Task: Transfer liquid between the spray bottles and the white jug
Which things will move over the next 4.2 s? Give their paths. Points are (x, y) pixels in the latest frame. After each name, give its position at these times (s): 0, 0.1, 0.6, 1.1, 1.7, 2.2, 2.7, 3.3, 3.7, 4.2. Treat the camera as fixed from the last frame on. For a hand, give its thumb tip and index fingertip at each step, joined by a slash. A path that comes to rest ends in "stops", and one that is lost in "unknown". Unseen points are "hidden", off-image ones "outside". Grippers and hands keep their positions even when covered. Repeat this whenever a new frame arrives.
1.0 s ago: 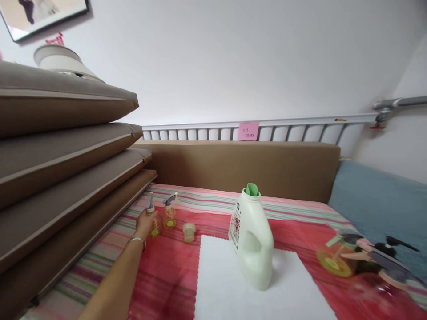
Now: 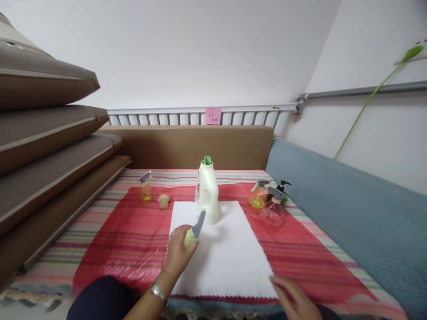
ribbed yellow spray bottle: (189, 239) (195, 241) (190, 242) (182, 238) (179, 238) (180, 241) stops
grey trigger spray head with tube: (199, 225) (211, 235) (203, 228) (258, 204) (233, 221) (237, 226) hidden hidden hidden hidden
white jug with green spout: (207, 190) (207, 190) (207, 190) (207, 190) (207, 190) (207, 190) (205, 192) (230, 205) (239, 254) (230, 248)
left hand: (196, 240)/(193, 229) (200, 245)/(198, 233) (193, 242)/(193, 231) (189, 240)/(184, 227) (186, 240)/(181, 228) (187, 242)/(181, 230) (186, 246)/(182, 232) stops
right hand: (275, 287)/(271, 282) (242, 267)/(238, 261) (192, 234)/(195, 230) (244, 206)/(244, 207) (233, 227)/(232, 227) (237, 216)/(239, 211) (209, 193)/(210, 194) (240, 191)/(246, 195) (250, 237)/(252, 231) (239, 238)/(241, 233)

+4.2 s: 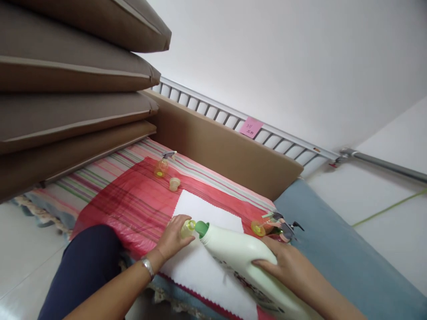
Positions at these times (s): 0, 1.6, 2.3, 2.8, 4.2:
white jug with green spout: (250, 264) (256, 257) (256, 255) stops
right hand: (256, 257)/(257, 253) (258, 243)/(261, 236) (257, 240)/(261, 237) (257, 239)/(262, 236) (258, 239)/(265, 236)

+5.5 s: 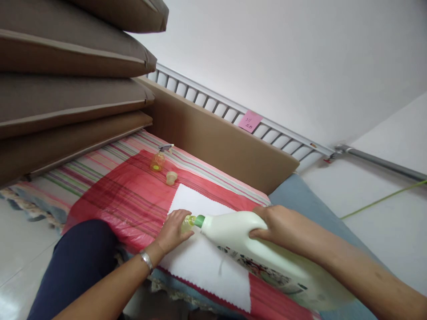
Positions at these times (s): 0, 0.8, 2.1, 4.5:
ribbed yellow spray bottle: (187, 223) (188, 223) (188, 222) (179, 215)
white jug with green spout: (255, 248) (255, 248) (254, 246) (242, 195)
left hand: (193, 231)/(193, 216) (192, 231)/(192, 216) (191, 231)/(192, 215) (189, 220)/(178, 203)
right hand: (253, 231)/(261, 228) (254, 231)/(259, 227) (254, 231)/(259, 226) (222, 208)/(227, 204)

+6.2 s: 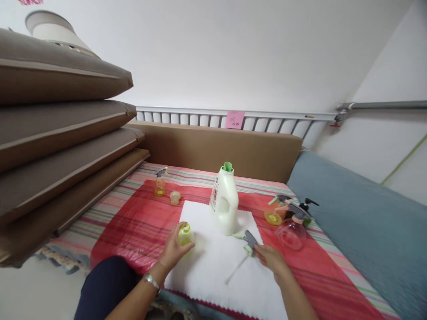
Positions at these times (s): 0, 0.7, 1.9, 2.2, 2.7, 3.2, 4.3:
grey trigger spray head with tube: (250, 240) (224, 200) (189, 219) (192, 221) stops
right hand: (254, 243)/(257, 248) (230, 208)/(233, 207) (189, 230)/(188, 221) (188, 229)/(190, 223) (187, 230)/(189, 222) (186, 228)/(185, 219) (196, 233)/(194, 225)

